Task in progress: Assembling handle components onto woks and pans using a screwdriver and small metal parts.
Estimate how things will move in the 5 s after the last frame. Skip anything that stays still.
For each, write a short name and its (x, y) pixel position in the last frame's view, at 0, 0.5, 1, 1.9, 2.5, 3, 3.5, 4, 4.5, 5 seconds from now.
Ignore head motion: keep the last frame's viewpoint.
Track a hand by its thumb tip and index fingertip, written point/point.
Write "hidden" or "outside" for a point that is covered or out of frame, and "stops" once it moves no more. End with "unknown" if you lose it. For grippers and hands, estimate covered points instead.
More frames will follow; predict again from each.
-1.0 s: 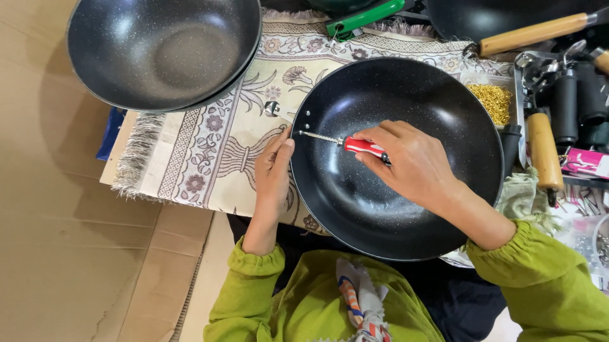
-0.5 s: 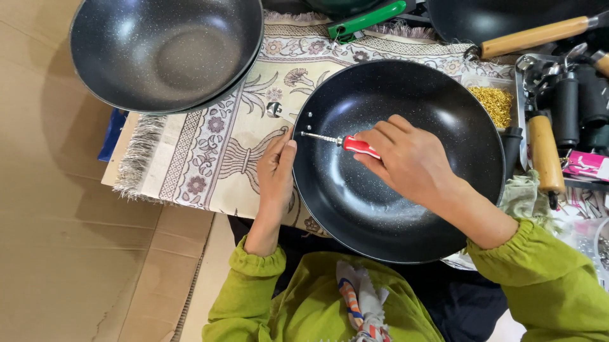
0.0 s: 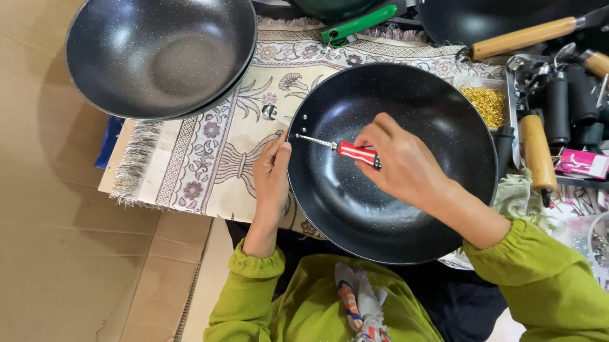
black speckled wok with metal handle bracket: (391, 163) (392, 163) (391, 164) (391, 164) (387, 157) (367, 138) (362, 136) (363, 136) (365, 136) (368, 132)
red and white screwdriver: (345, 149) (346, 145) (344, 147) (347, 144) (436, 135) (547, 86) (543, 88) (539, 89) stops
left hand: (285, 144)/(286, 128) (284, 145)/(287, 128) (284, 145)/(287, 129) (285, 144)/(287, 128) (291, 161)/(284, 145) (320, 215)/(306, 195) (335, 234)/(328, 221) (320, 243)/(297, 216) (295, 194)/(302, 179) (367, 222)/(378, 220)
right hand: (362, 163)/(361, 144) (356, 151)/(358, 141) (357, 156)/(357, 143) (352, 154)/(353, 138) (436, 150)/(432, 127) (551, 105)/(554, 87) (524, 91)/(522, 83) (488, 97)/(503, 84) (464, 132)/(469, 100) (438, 97)/(438, 69)

